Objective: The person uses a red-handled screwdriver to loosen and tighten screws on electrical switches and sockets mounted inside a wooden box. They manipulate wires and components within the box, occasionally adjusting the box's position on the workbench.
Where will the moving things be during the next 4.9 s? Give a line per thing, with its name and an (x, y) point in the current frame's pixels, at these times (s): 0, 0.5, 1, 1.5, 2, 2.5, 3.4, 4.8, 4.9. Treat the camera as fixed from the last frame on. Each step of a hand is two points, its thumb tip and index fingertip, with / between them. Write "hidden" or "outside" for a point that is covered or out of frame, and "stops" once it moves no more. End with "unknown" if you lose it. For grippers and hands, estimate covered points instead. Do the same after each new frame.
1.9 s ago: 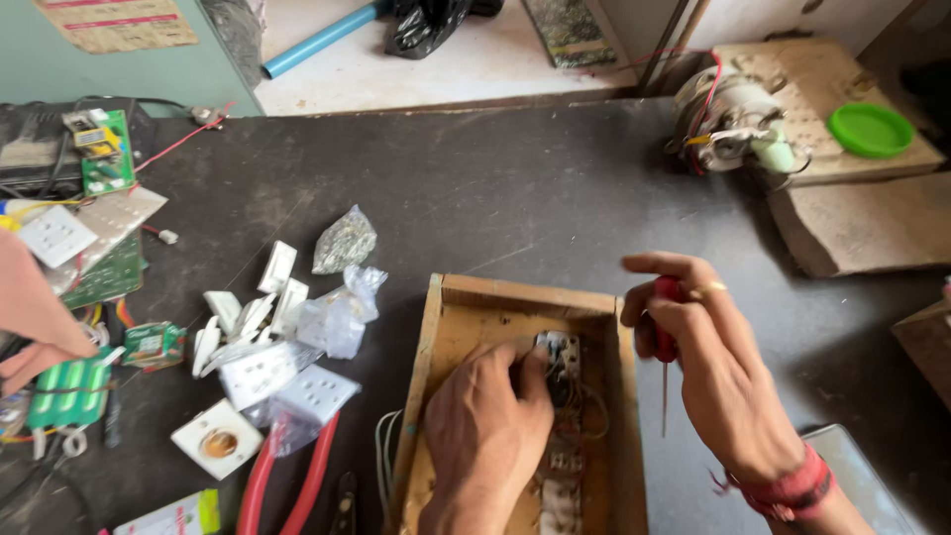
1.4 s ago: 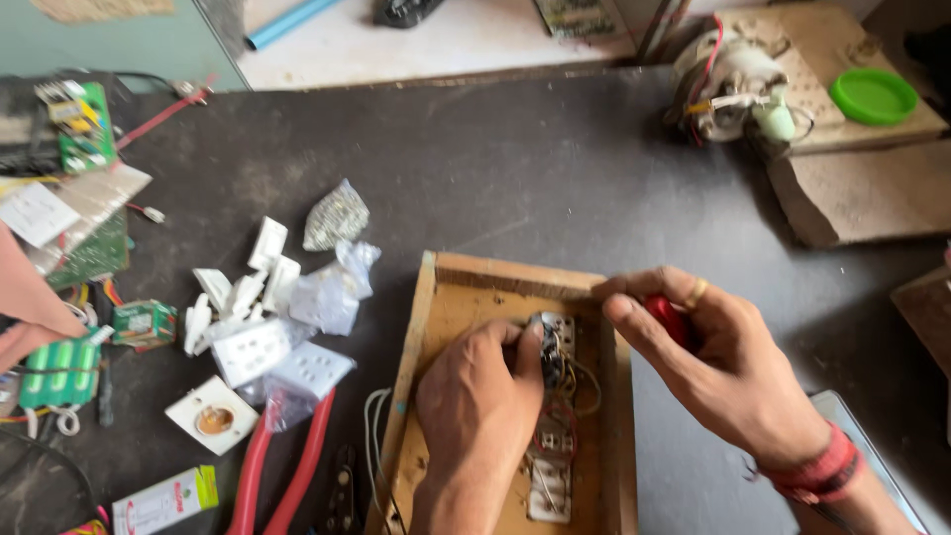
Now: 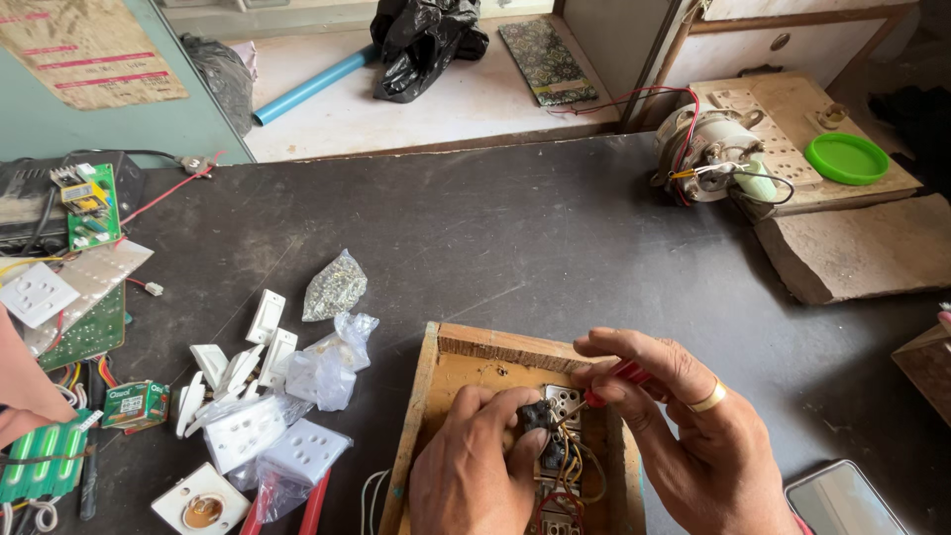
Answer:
red-handled screwdriver: (606, 388) (603, 385) (575, 387) (584, 370) (584, 370) (576, 373) (559, 400) (565, 383) (563, 382)
left hand: (538, 440)/(529, 388) (537, 440)/(527, 392) (533, 446)/(525, 407) (533, 446)/(522, 405) (535, 447)/(521, 407) (536, 446)/(522, 407) (531, 443)/(524, 398) stops
right hand: (613, 394)/(597, 341) (613, 379)/(596, 320) (562, 387)/(561, 327) (564, 382)/(570, 314) (563, 389)/(569, 322) (554, 386)/(559, 330) (554, 385)/(543, 321) (577, 404)/(543, 332) (571, 408)/(538, 339)

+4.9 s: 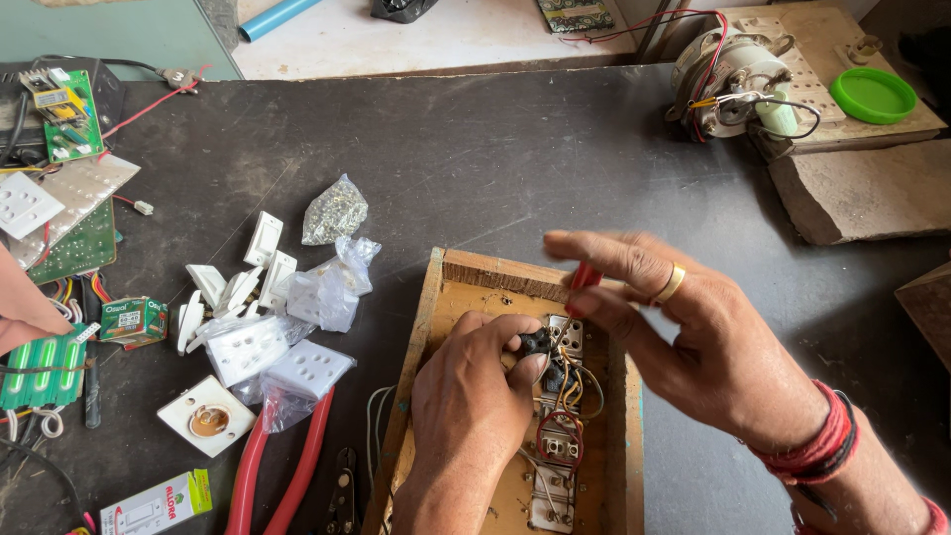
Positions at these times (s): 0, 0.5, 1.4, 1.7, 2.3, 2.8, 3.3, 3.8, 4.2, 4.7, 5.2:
red-handled screwdriver: (580, 290) (587, 287) (589, 307) (584, 315) (581, 314) (595, 307) (588, 311) (587, 302) (600, 324) (613, 343) (618, 332)
left hand: (537, 361)/(530, 321) (534, 362)/(532, 322) (538, 360)/(530, 322) (537, 356)/(534, 323) (535, 358)/(530, 320) (538, 353)/(535, 316) (539, 340)/(540, 319) (536, 354)/(538, 320) (517, 336)/(508, 306) (537, 379)/(534, 355) (509, 329)/(507, 328)
right hand: (586, 317)/(556, 245) (596, 309)/(571, 231) (603, 293)/(596, 236) (589, 311)/(564, 253) (612, 319)/(588, 262) (621, 295)/(607, 254) (610, 314)/(594, 276) (628, 309)/(590, 255) (596, 317)/(595, 306) (572, 353)/(572, 332) (585, 352)/(581, 329)

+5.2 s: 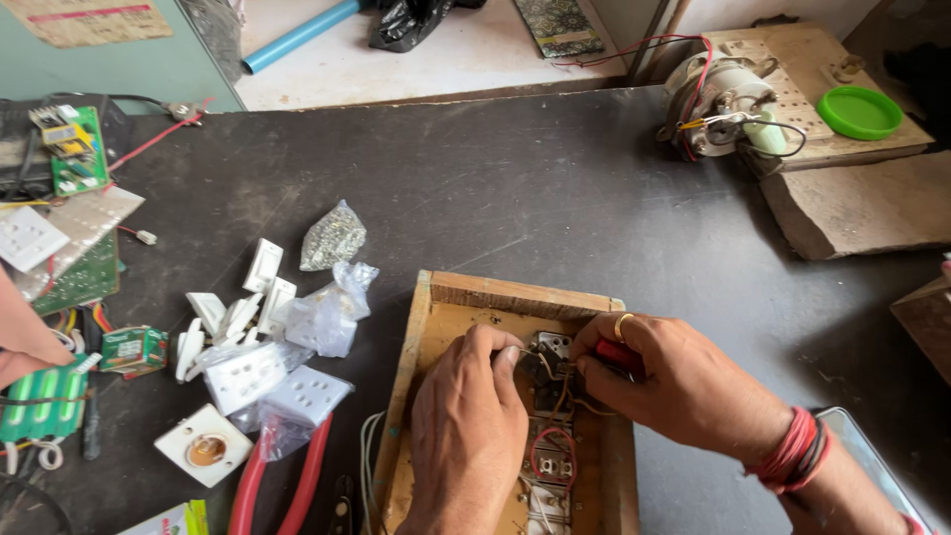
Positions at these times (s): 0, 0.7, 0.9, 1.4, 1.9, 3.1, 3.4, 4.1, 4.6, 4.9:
red-handled screwdriver: (612, 354) (618, 346) (622, 351) (615, 350) (616, 346) (606, 351) (635, 328) (618, 292) (629, 288) (628, 288)
small black socket component: (535, 367) (552, 349) (550, 347) (551, 348) (546, 353) (533, 366) (530, 376) (541, 367) stops
white wire: (544, 361) (518, 370) (521, 373) (532, 348) (525, 372) (515, 361) hidden hidden hidden hidden
left hand: (504, 352)/(503, 350) (543, 398)/(522, 361) (544, 379)/(520, 344) (530, 354)/(527, 333) (542, 376)/(534, 328) (552, 383)/(526, 319) (547, 371)/(533, 329) (554, 371)/(542, 335) stops
right hand: (581, 374)/(576, 351) (575, 360)/(575, 357) (568, 366)/(570, 363) (575, 366)/(569, 352) (576, 357)/(570, 355) (560, 340)/(572, 338) (588, 340)/(597, 321) (606, 305)/(651, 247) (615, 302)/(678, 250) (607, 301)/(674, 251)

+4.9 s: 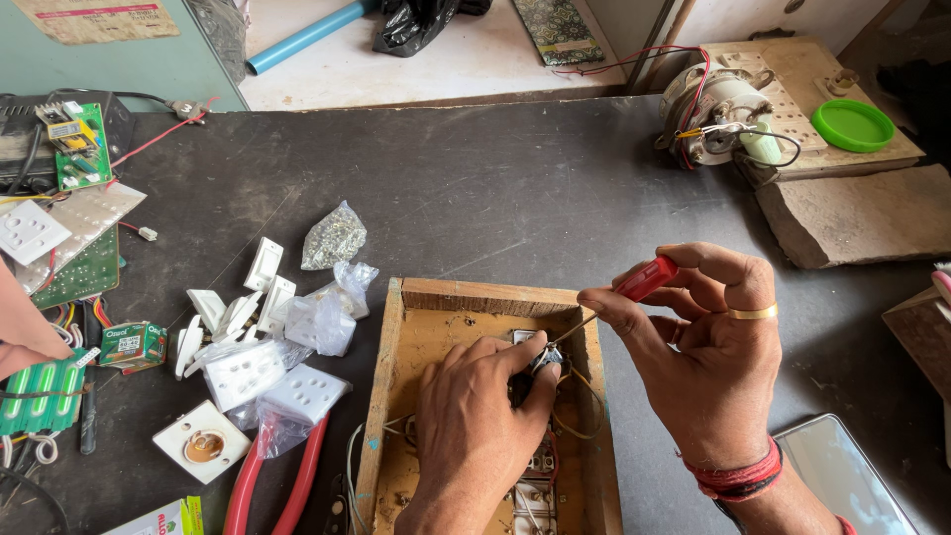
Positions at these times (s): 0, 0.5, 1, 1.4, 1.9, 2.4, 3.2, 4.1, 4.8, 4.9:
red-handled screwdriver: (626, 291) (618, 291) (627, 288) (653, 279) (638, 285) (622, 284) (618, 293) hidden (597, 352) (612, 356)
right hand: (605, 303)/(671, 255) (600, 308)/(653, 255) (604, 293)/(666, 250) (627, 277)/(698, 243) (609, 294)/(678, 253) (613, 290)/(651, 241) (648, 280)/(645, 239) (562, 353)/(557, 332) (564, 352)/(549, 340) (557, 362)/(551, 331)

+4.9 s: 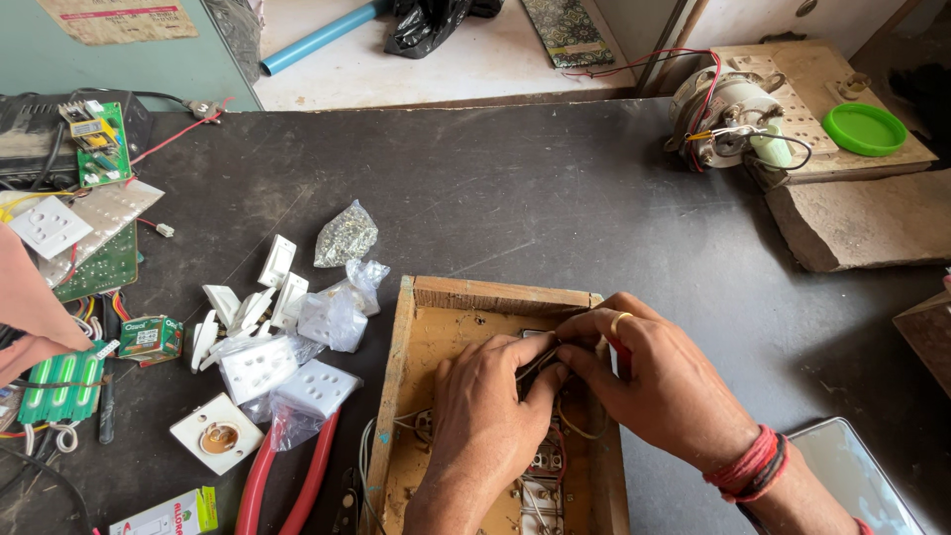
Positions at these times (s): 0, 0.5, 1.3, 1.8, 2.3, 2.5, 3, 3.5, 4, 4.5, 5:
red-handled screwdriver: (621, 355) (627, 358) (623, 358) (619, 360) (628, 332) (641, 331) (680, 309) (670, 325) (659, 341) (647, 359) (691, 331)
wooden switch box: (496, 429) (496, 429) (496, 429) (496, 429) (499, 427) (501, 426) (494, 425) (516, 434) stops
small black socket component: (538, 367) (552, 358) (553, 370) (551, 365) (567, 324) (575, 322) (610, 302) hidden hidden hidden (642, 343)
yellowish wire: (581, 431) (581, 431) (581, 431) (581, 431) (581, 431) (581, 431) (581, 431) (596, 432) (597, 445) (607, 431) (615, 392)
white wire: hidden (546, 358) hidden hidden hidden (538, 357) (533, 368) (540, 383) (550, 380) (559, 372) (546, 377)
left hand: (553, 373)/(543, 337) (550, 384)/(541, 327) (536, 360)/(530, 352) (529, 351)/(527, 349) (532, 357)/(523, 348) (527, 362)/(527, 338) (529, 355)/(525, 344) (549, 397)/(546, 379) (551, 399)/(537, 339) (563, 391)/(552, 373) (549, 374)/(535, 368)
right hand: (566, 360)/(560, 329) (569, 370)/(550, 327) (566, 362)/(552, 339) (573, 370)/(563, 344) (582, 324)/(568, 297) (597, 319)/(586, 304) (631, 294)/(617, 279) (597, 369)/(584, 345) (574, 387)/(575, 370) (589, 381)/(576, 371) (644, 311)/(659, 345)

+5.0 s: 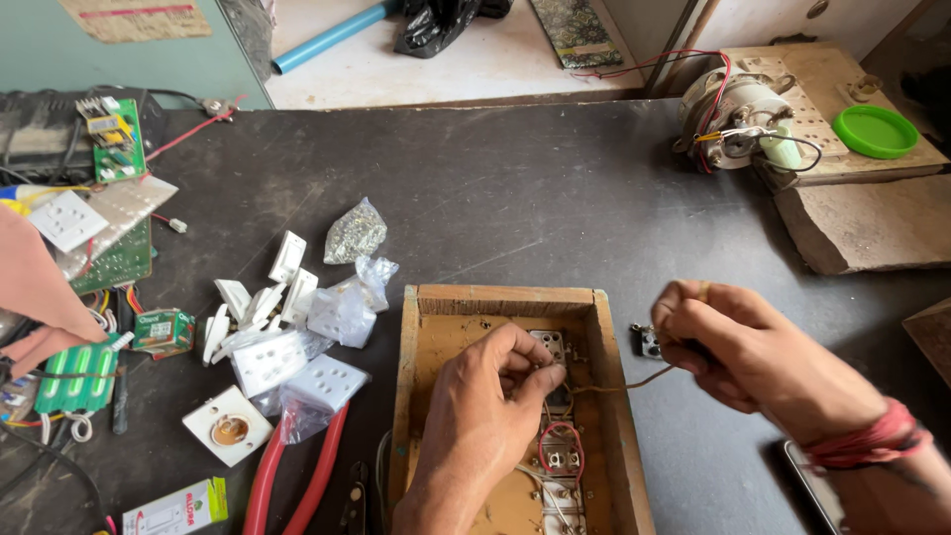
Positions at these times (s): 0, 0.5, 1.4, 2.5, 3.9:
red-handled screwdriver: (698, 330) (738, 305) (672, 362) (645, 361) (635, 365)
yellowish wire: (624, 386) (630, 360) (619, 376) hidden hidden
white wire: (553, 374) (554, 375) (556, 356) (537, 363) (529, 354)
left hand: (556, 372)/(542, 366) (564, 372)/(559, 363) (536, 357)/(522, 369) (555, 366)/(548, 364) (546, 367)/(537, 376)
right hand: (652, 310)/(666, 344) (685, 293)/(681, 313) (616, 392)/(622, 371) (592, 373)/(586, 348) (578, 378)/(575, 359)

